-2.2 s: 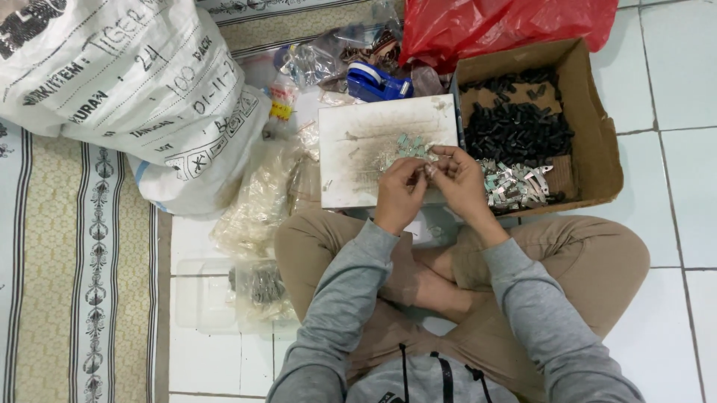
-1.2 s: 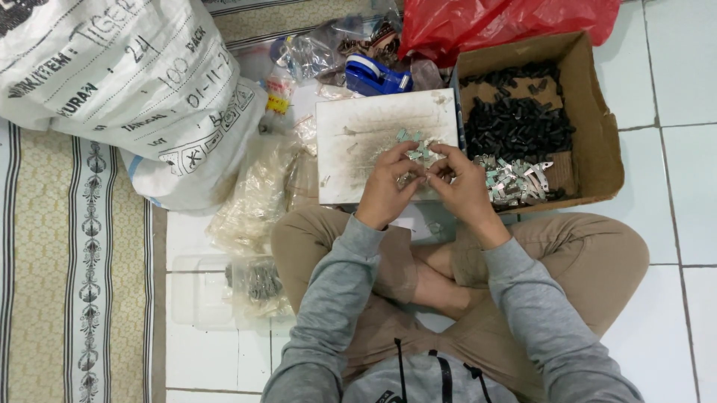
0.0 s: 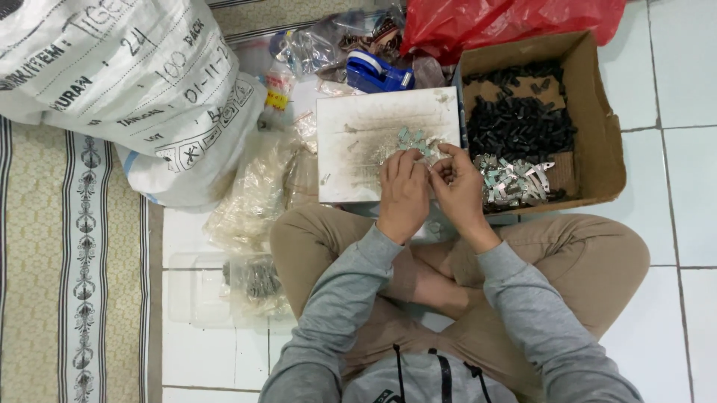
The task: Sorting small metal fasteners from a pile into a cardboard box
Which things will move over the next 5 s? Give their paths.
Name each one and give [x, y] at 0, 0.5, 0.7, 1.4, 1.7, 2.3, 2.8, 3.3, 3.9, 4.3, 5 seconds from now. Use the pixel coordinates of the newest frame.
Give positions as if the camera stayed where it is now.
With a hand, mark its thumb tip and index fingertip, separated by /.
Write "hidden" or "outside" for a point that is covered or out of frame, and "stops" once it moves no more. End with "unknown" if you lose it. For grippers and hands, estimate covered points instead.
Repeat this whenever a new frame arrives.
small clear plastic zip bag: [429, 160] [424, 169] [426, 176] [420, 175] [422, 177] [428, 178] [436, 186] stops
left hand: [426, 176]/[423, 176] [419, 177]/[416, 175] [419, 175]/[421, 170] [426, 174]/[427, 174] [398, 163]/[404, 161] [429, 175]/[431, 178] [442, 193]/[431, 198] [435, 179]/[436, 174] [434, 182]/[431, 184] [432, 184]/[428, 187] [442, 186]/[443, 176]
right hand: [433, 171]/[440, 147] [423, 183]/[422, 156] [424, 187]/[418, 157] [428, 174]/[434, 173] [444, 161]/[444, 167] [440, 161]/[431, 164] [450, 157]/[423, 173] [441, 168]/[427, 184] [436, 171]/[428, 194] [434, 174]/[418, 207] [445, 170]/[417, 200]

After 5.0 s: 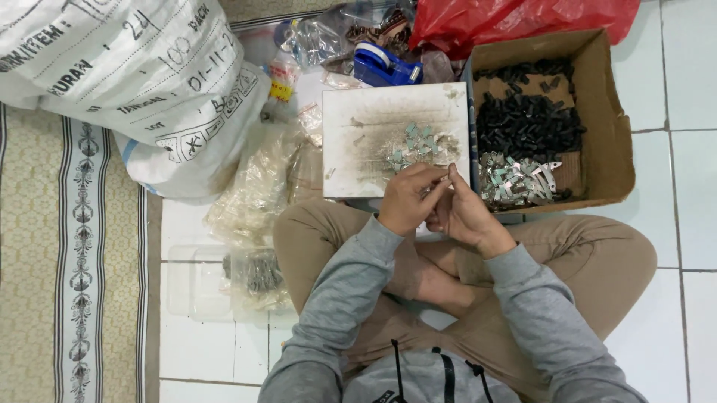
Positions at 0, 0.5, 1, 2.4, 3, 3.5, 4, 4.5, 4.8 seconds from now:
left hand: [450, 182]/[451, 172] [442, 182]/[437, 183] [417, 165]/[416, 167] [448, 181]/[449, 189] [430, 169]/[434, 192] [449, 177]/[440, 181] [452, 181]/[455, 176] [446, 179]/[450, 181] [446, 180]/[449, 180]
right hand: [452, 166]/[422, 197] [442, 170]/[426, 198] [444, 181]/[432, 194] [454, 172]/[459, 181] [447, 183]/[450, 175] [468, 169]/[462, 196] [459, 170]/[460, 211] [452, 175]/[460, 211] [450, 181]/[463, 209]

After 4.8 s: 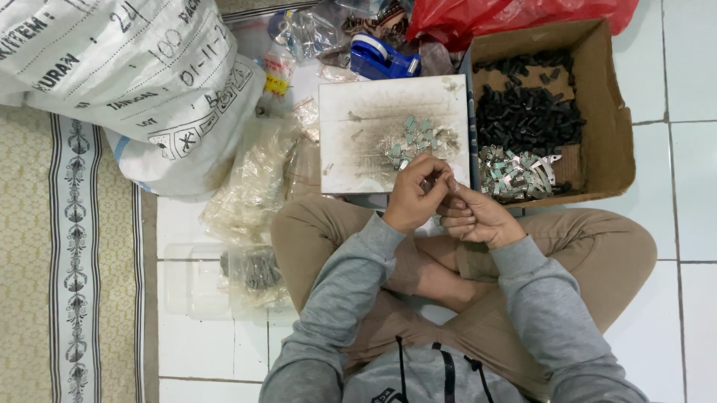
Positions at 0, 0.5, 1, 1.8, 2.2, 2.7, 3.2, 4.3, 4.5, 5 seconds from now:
small clear plastic zip bag: [446, 184] [458, 191] [448, 176] [438, 209] [453, 184] [443, 178] [444, 178] [434, 186] [426, 174] [393, 145]
left hand: [449, 176]/[452, 176] [454, 183]/[460, 185] [435, 167]/[440, 167] [405, 165]/[413, 187] [440, 224]/[433, 225] [430, 204]/[427, 203] [435, 195]/[424, 211] [428, 189]/[422, 195] [429, 185]/[429, 163] [408, 151]/[403, 129]
right hand: [451, 177]/[465, 206] [457, 183]/[470, 191] [460, 169]/[461, 162] [444, 198]/[437, 191] [461, 175]/[460, 169] [447, 189]/[451, 164] [452, 182]/[456, 162] [442, 194]/[433, 181] [437, 167]/[431, 159] [433, 125]/[429, 117]

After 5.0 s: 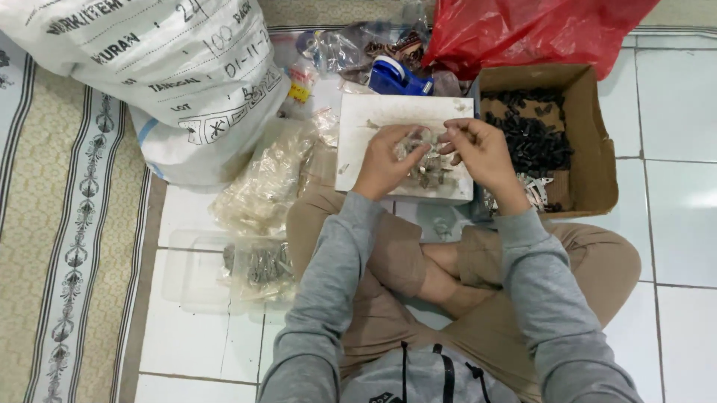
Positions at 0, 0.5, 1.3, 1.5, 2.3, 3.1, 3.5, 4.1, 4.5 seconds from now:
small clear plastic zip bag: [414, 143] [399, 137] [405, 137] stops
small metal clip: hidden hidden [434, 141] [431, 124] [406, 127] hidden hidden hidden hidden
left hand: [428, 150]/[425, 130] [411, 143]/[401, 127] [411, 146]/[402, 124] [414, 149]/[407, 125] [415, 147]/[407, 128] [407, 142]/[396, 124] [411, 146]/[401, 127] stops
right hand: [450, 130]/[446, 124] [412, 175]/[402, 170] [433, 149]/[433, 139] [433, 127]/[438, 115] [412, 130]/[409, 122] [424, 153]/[416, 127] [430, 172]/[421, 155] [438, 134]/[436, 122] [408, 121]/[409, 109]

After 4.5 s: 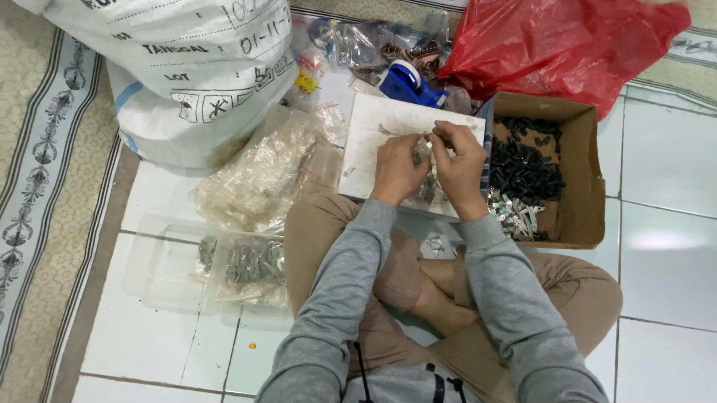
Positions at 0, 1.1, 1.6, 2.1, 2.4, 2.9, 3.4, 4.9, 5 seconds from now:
small clear plastic zip bag: [422, 149] [416, 146] [417, 147] [420, 148] [417, 148] [415, 143] [417, 142] [408, 138] [407, 137]
small metal clip: hidden hidden [432, 170] [448, 123] [426, 132] [422, 133] [428, 136] hidden hidden
left hand: [428, 160]/[420, 138] [421, 152]/[413, 132] [420, 152]/[414, 132] [425, 156]/[419, 136] [421, 155]/[416, 135] [416, 154]/[414, 127] [414, 155]/[414, 130] [414, 148]/[406, 119] [413, 148]/[406, 119]
right hand: [433, 134]/[437, 122] [422, 182]/[434, 168] [428, 177]/[431, 171] [443, 129]/[448, 132] [427, 134]/[431, 135] [424, 140]/[426, 133] [432, 140]/[429, 134] [441, 201]/[457, 179] [441, 190]/[450, 179]

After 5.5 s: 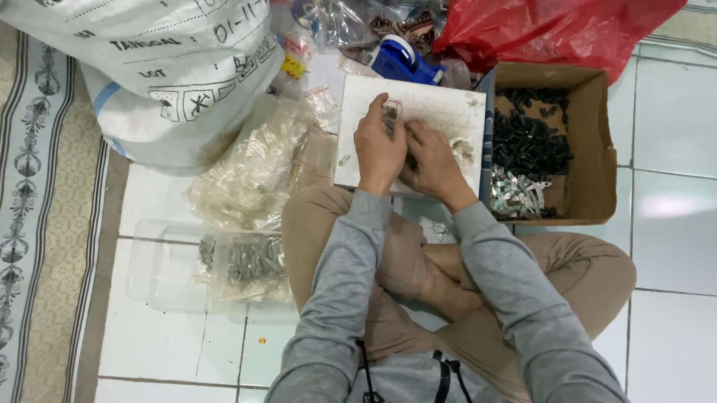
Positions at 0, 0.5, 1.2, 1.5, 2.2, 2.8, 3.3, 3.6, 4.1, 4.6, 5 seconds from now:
small clear plastic zip bag: [391, 116] [398, 120] [403, 127] [406, 127] [398, 125] [397, 125] [403, 124] stops
small metal clip: hidden hidden hidden hidden hidden [417, 144] [424, 127] [421, 122] hidden hidden hidden
left hand: [397, 124]/[385, 95] [405, 130]/[395, 101] [414, 139]/[402, 114] [417, 136]/[404, 116] [409, 133]/[395, 112] [409, 133]/[394, 111] [413, 134]/[400, 111] [419, 137]/[409, 113] stops
right hand: [396, 165]/[398, 135] [417, 166]/[418, 150] [435, 134]/[431, 129] [422, 116]/[423, 104] [407, 163]/[415, 142] [409, 155]/[415, 138] [424, 132]/[427, 124] [427, 127]/[422, 118] [443, 132]/[441, 119] [430, 163]/[436, 149] [432, 159]/[435, 151]

